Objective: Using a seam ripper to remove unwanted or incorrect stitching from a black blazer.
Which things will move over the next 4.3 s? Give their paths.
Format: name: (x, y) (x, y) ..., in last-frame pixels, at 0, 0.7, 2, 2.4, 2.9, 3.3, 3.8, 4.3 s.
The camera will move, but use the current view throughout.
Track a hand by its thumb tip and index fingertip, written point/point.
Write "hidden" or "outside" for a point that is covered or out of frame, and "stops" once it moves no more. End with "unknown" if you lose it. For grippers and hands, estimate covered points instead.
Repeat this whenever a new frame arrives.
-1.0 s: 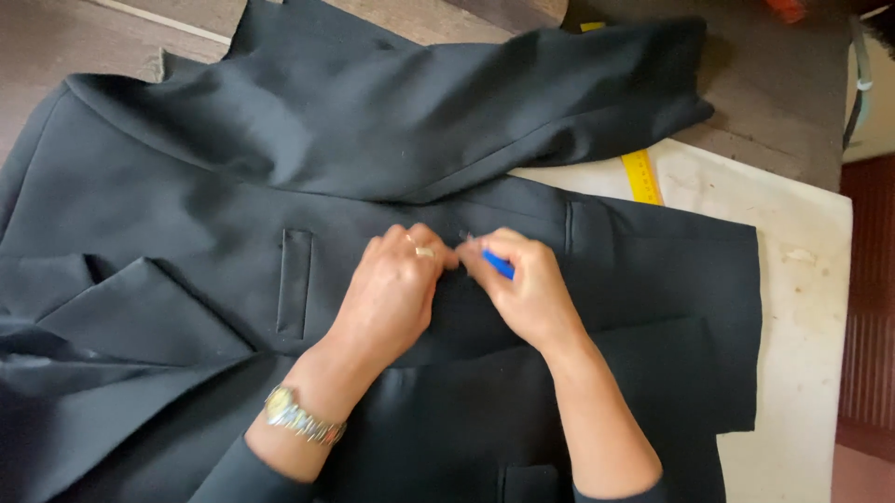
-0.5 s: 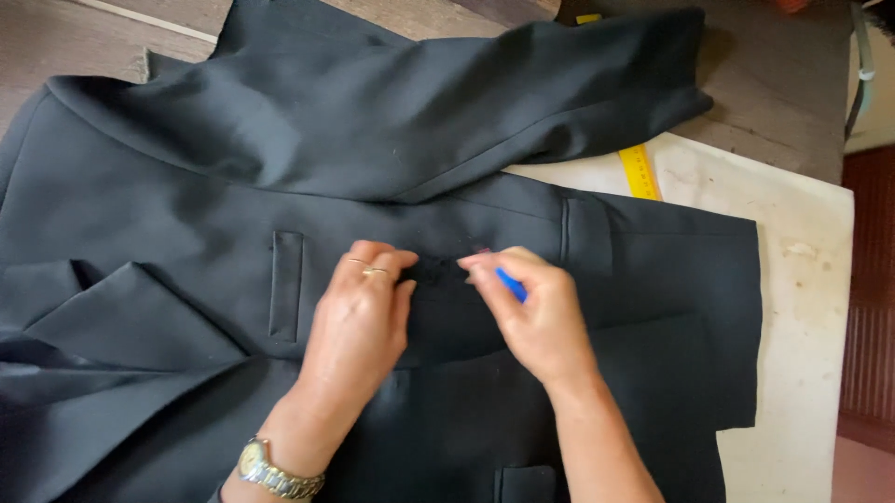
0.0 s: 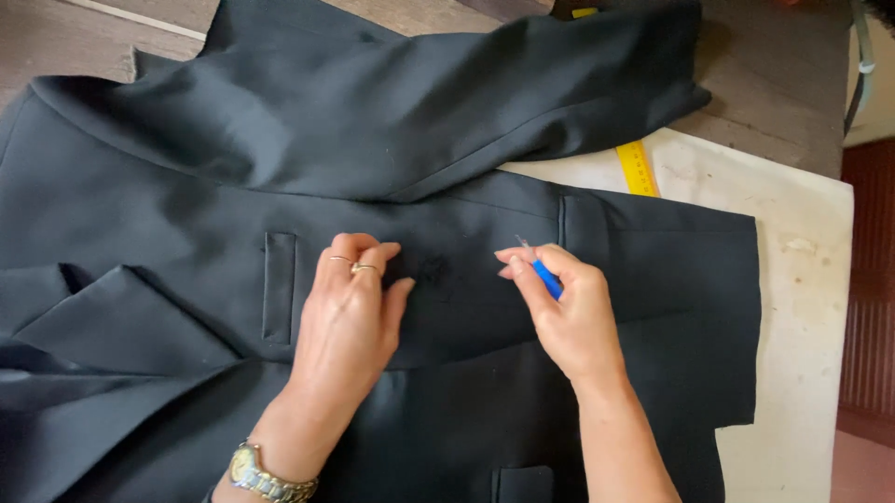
blue seam ripper: (544, 275) (557, 290) (554, 306) (555, 305) (564, 310) (564, 309) (593, 313) (594, 313)
tuft of black thread: (432, 271) hidden hidden hidden hidden hidden (347, 228) (337, 271)
left hand: (404, 284)/(391, 255) (419, 284)/(412, 279) (435, 274)/(439, 269) (451, 266)/(465, 245) (392, 271)/(408, 272) (408, 262)/(414, 257) (344, 230)/(341, 219) (325, 272)/(328, 258)
right hand: (512, 266)/(497, 263) (528, 280)/(514, 270) (526, 288)/(510, 276) (526, 287)/(512, 278) (537, 293)/(522, 283) (535, 295)/(519, 286) (564, 303)/(546, 291) (560, 297)/(550, 327)

